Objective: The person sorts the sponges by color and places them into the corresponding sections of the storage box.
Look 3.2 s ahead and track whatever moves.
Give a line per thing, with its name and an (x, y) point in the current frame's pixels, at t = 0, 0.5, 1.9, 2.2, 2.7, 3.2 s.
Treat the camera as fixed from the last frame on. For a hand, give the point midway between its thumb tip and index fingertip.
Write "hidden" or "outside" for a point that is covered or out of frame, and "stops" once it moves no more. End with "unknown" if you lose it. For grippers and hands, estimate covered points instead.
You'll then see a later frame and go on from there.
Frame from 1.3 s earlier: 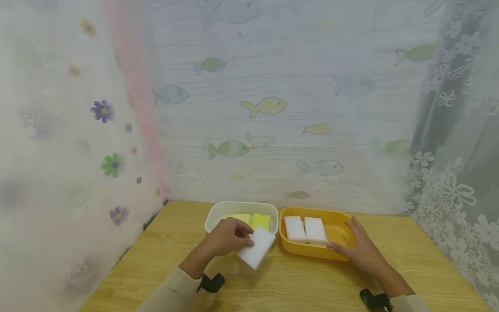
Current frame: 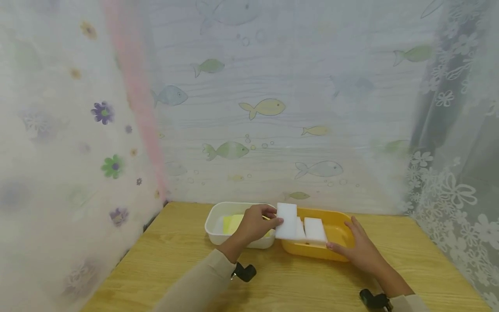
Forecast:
white rectangular sponge: (286, 221) (302, 218) (306, 223) (306, 223) (306, 224) hidden
left hand: (278, 217) (293, 214) (298, 224) stops

